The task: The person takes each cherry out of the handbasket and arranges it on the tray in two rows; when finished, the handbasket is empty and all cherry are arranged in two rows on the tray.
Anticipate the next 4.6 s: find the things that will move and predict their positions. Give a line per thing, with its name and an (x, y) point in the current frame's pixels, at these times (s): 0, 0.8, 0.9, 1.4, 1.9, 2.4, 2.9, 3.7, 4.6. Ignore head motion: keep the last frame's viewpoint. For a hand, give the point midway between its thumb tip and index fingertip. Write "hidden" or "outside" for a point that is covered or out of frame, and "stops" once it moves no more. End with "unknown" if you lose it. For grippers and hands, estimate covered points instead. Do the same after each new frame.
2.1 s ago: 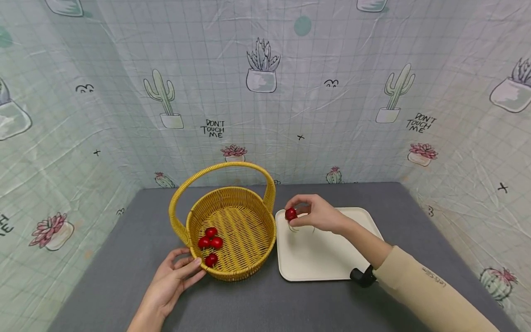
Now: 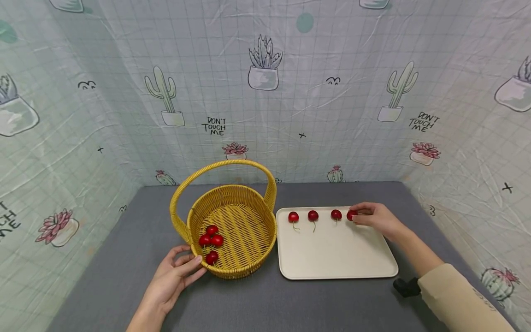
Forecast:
right hand: (350, 215) (355, 214) (355, 214) (356, 213) (356, 214) (357, 211) (344, 200) (300, 211) (253, 227)

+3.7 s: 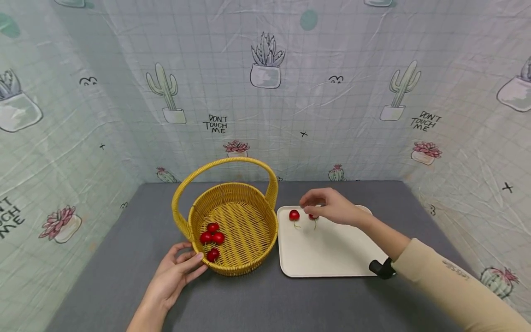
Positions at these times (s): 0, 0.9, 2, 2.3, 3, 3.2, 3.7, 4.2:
red cherry: (218, 238) (218, 238) (218, 238) (218, 238) (220, 242) (222, 241) (224, 239) (229, 233)
right hand: (301, 209) (254, 225) (218, 236) (215, 238) (215, 245) (217, 243) (218, 240) (223, 233)

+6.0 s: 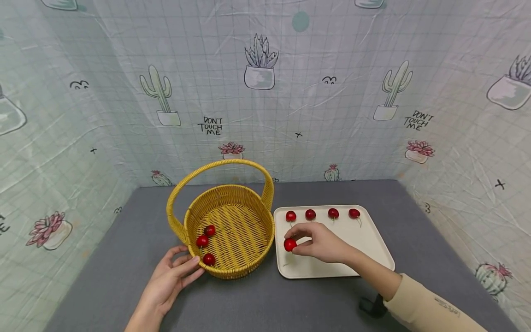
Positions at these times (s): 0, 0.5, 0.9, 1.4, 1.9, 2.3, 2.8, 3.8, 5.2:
right hand: (287, 247) (295, 246) (294, 247) (294, 246) (294, 238) (277, 234) (253, 232) (215, 232) (209, 236)

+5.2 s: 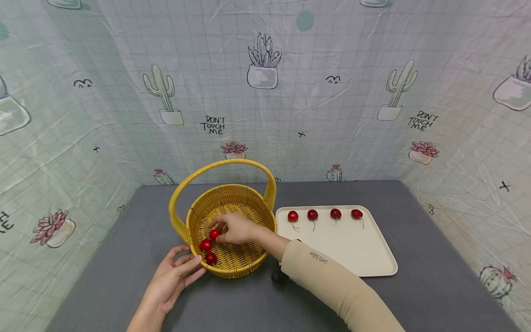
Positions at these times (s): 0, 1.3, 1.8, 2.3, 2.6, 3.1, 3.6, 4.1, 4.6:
red cherry: (215, 235) (238, 226) (258, 227) (286, 227) (301, 231) (316, 239) (317, 244) stops
right hand: (211, 236) (234, 228) (255, 228) (282, 229) (298, 232) (313, 241) (315, 246) stops

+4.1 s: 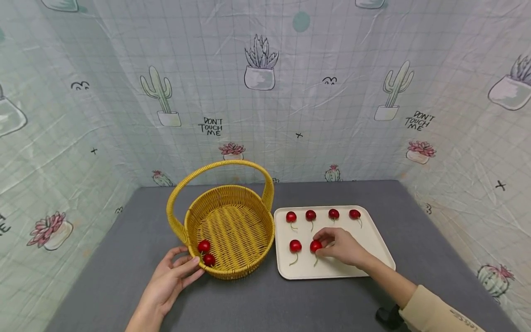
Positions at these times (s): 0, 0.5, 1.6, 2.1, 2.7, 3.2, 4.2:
right hand: (314, 248) (313, 248) (302, 231) (278, 232) (242, 241) (222, 254) (205, 263)

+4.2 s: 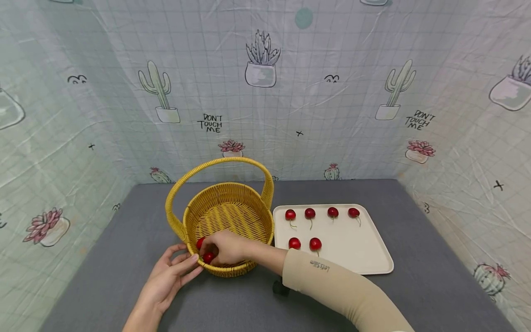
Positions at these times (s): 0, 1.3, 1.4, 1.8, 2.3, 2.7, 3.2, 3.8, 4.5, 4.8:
red cherry: (208, 257) (229, 232) (231, 232) (244, 229) (260, 228) (279, 224) (299, 225) (315, 227) (331, 231) (338, 236)
right hand: (204, 261) (224, 234) (227, 234) (239, 231) (256, 230) (275, 226) (295, 228) (312, 229) (328, 232) (334, 237)

